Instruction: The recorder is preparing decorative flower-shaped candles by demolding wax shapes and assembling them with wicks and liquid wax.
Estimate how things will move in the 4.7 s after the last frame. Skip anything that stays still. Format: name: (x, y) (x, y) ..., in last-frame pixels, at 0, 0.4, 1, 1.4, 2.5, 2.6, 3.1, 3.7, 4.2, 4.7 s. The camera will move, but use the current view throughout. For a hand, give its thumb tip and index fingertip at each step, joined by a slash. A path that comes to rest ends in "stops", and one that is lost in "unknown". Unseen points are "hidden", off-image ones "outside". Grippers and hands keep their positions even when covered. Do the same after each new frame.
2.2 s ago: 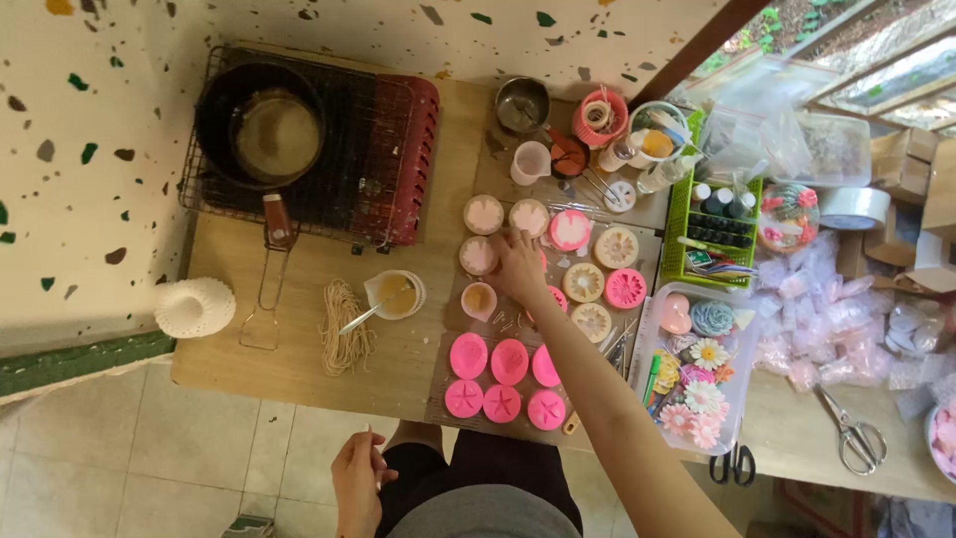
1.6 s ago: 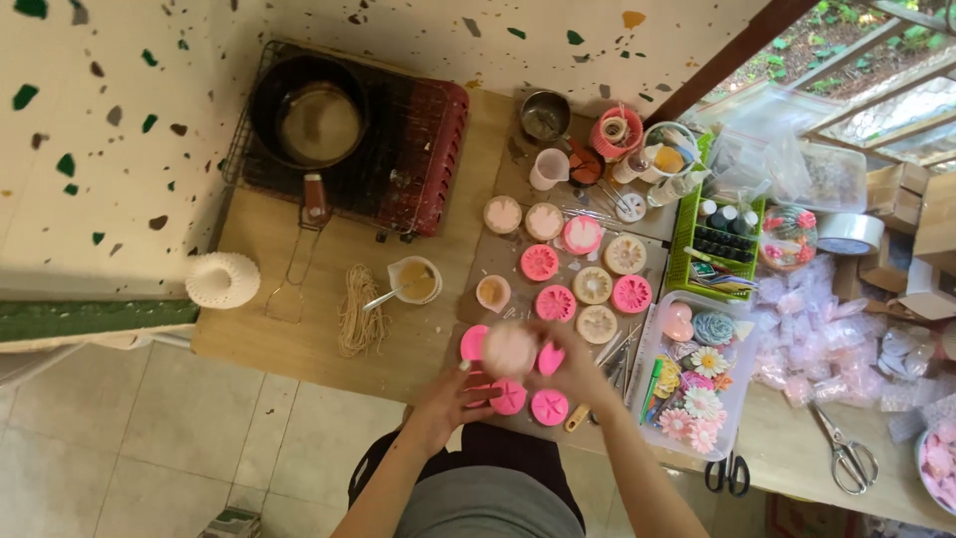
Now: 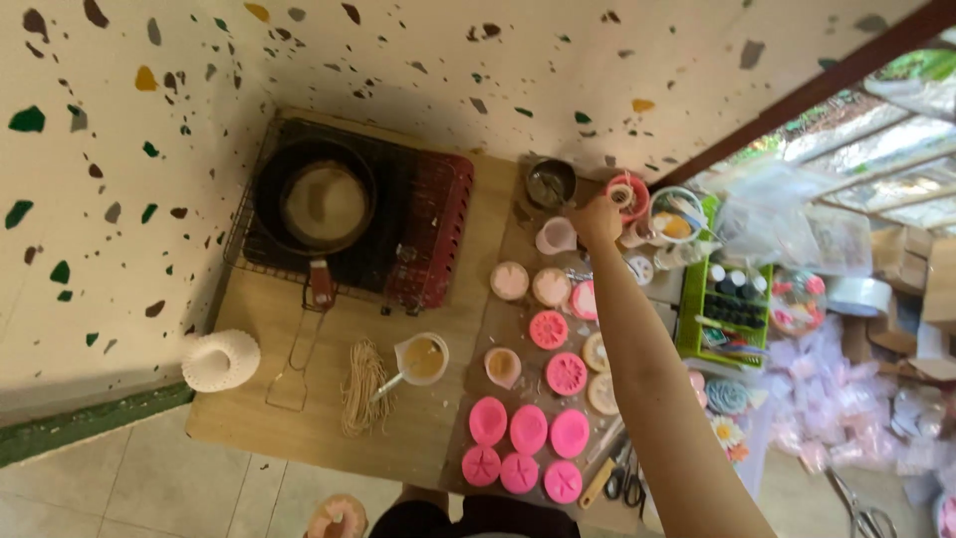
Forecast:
beige silicone flower mold: hidden (368, 520) hidden hidden hidden hidden hidden hidden hidden (471, 467)
small metal stirring spoon: hidden (600, 228) (497, 388) (502, 371) (492, 386) (490, 383) (498, 382) (497, 374) (494, 378) (491, 381)
right hand: (565, 210)/(589, 212) (594, 225)/(597, 229) (508, 403)/(497, 386) (515, 376)/(512, 367) (510, 392)/(497, 381) (515, 395)/(500, 384) (511, 390)/(500, 381) (505, 383)/(499, 375) stops

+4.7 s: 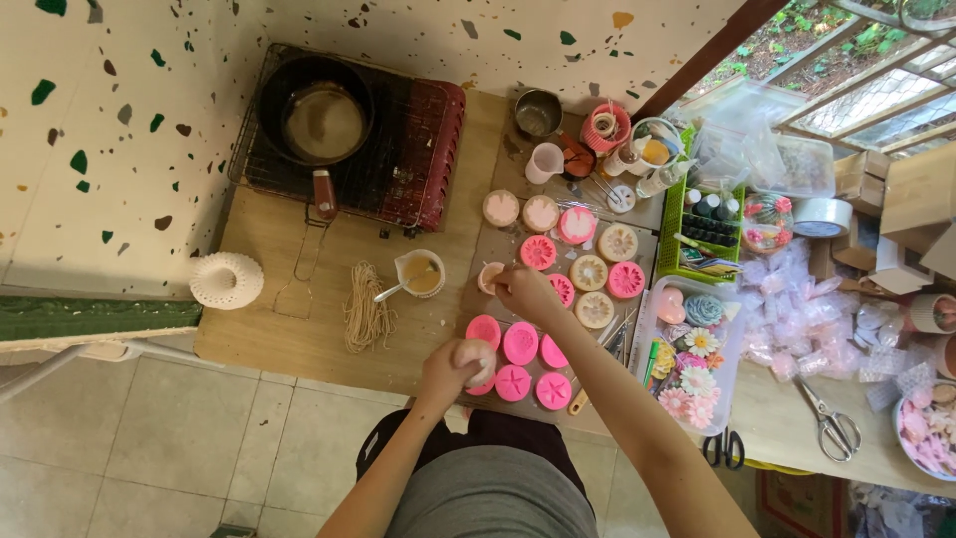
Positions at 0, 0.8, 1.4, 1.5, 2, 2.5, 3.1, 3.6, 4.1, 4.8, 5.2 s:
beige silicone flower mold: (475, 360) (448, 364) (517, 368) (529, 387) (534, 395) (549, 387) (565, 373) (568, 368) (570, 378) (570, 364) (584, 357)
pale pink wax flower: hidden (446, 363) (486, 382) (493, 385) (534, 405) (548, 393) (561, 374) (565, 371) (568, 382) (567, 368) (582, 361)
small metal stirring spoon: (493, 279) (509, 283) (510, 294) stops
left hand: (478, 364)/(470, 345) (447, 365)/(445, 354) (523, 378)/(519, 359) (541, 397)/(535, 369) (555, 412)/(556, 379) (568, 399)/(565, 369) (580, 379)/(578, 357) (581, 363)/(575, 345) (583, 378)/(585, 373) (576, 360)/(578, 353) (588, 360)/(590, 342)
right hand: (501, 281)/(498, 278) (525, 295)/(528, 275) (539, 362)/(532, 367) (542, 371)/(539, 382) (567, 366)/(555, 378) (582, 396)/(563, 394) (569, 401)/(565, 387) (594, 403)/(571, 380) (594, 402)/(572, 389) (588, 390)/(578, 373) (612, 378)/(594, 353)

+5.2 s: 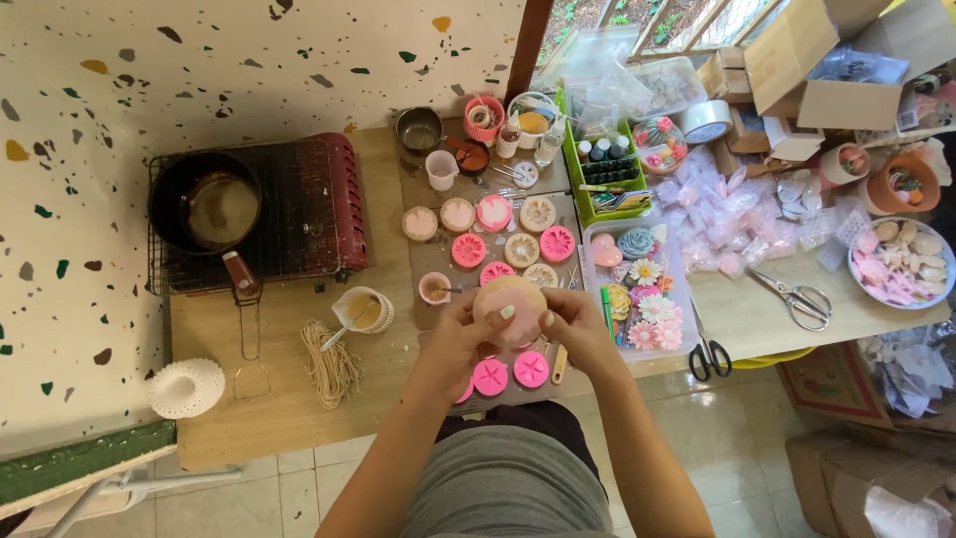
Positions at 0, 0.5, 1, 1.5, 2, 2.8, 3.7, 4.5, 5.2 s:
beige silicone flower mold: (509, 311) (510, 338) (511, 328) (511, 317) (514, 323) (539, 314) (532, 295) (547, 312) (451, 318)
pale pink wax flower: (509, 315) (510, 341) (511, 332) (511, 321) (513, 327) (539, 320) (532, 301) (573, 317) (661, 287)
left hand: (504, 310)/(508, 296) (509, 331)/(519, 319) (508, 314)/(520, 313) (506, 301)/(517, 305) (506, 305)/(522, 306) (502, 293)/(520, 291) (502, 291)/(507, 288) (527, 319)/(529, 313) (435, 331)/(433, 324)
right hand: (540, 318)/(524, 305) (552, 335)/(530, 336) (540, 339)/(525, 340) (528, 344)/(521, 328) (533, 353)/(528, 342) (581, 292)/(540, 287) (539, 329)/(585, 288) (550, 326)/(592, 297) (665, 292)/(661, 293)

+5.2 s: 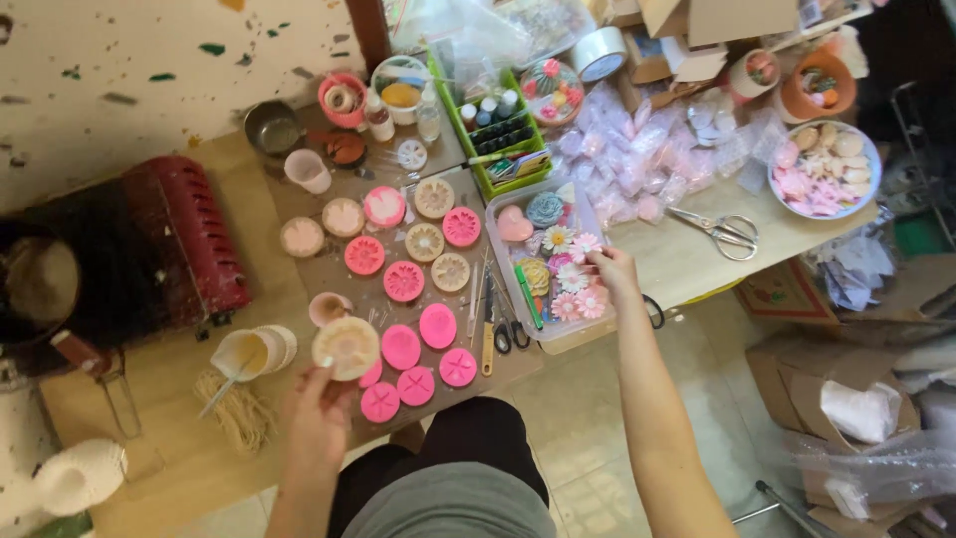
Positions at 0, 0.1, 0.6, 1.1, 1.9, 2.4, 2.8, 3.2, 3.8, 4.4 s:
beige silicone flower mold: (345, 348) (324, 353) (349, 376) (342, 416) (324, 392) (326, 394) (329, 393) (331, 396) (340, 402) (347, 409)
left hand: (328, 368)/(325, 359) (305, 373)/(304, 362) (327, 393)/(332, 388) (321, 437)/(325, 431) (322, 401)/(326, 384) (330, 397)/(332, 376) (333, 400)/(336, 380) (341, 406)/(337, 382) (362, 417)/(349, 391) (371, 422)/(360, 400)
right hand: (591, 252)/(588, 252) (593, 250)/(595, 247) (432, 324)/(429, 315) (391, 320)/(386, 315) (374, 385)/(359, 369) (381, 374)/(370, 367) (382, 385)/(371, 369) (383, 385)/(378, 374) (385, 392)/(387, 381) (382, 397)/(385, 389)

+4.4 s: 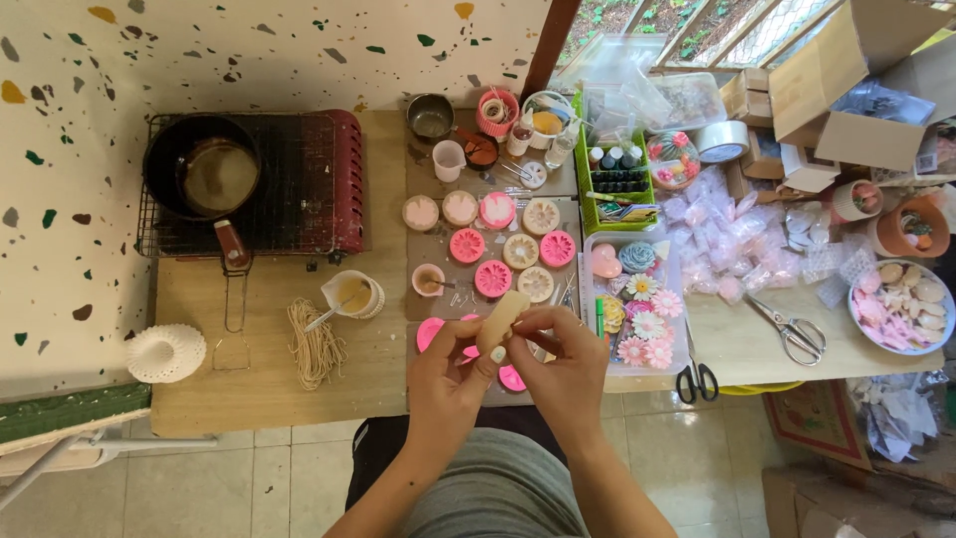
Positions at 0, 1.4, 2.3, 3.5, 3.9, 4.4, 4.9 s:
beige silicone flower mold: (502, 323) (434, 229) (442, 205) (426, 229) stops
small metal stirring spoon: (442, 284) (442, 284) (442, 284) (442, 284) (428, 270) (438, 270) (435, 276)
left hand: (497, 350)/(490, 331) (425, 235)/(425, 233) (439, 237)/(435, 220) (416, 254)/(415, 258) (388, 294)/(394, 307) (436, 303)/(416, 277) (440, 291)/(443, 281)
right hand: (513, 332)/(520, 325) (515, 251)/(517, 245) (460, 219)/(462, 209) (464, 259)/(481, 222) (434, 292)/(433, 273) (449, 270)/(444, 265) (442, 282)/(438, 277)

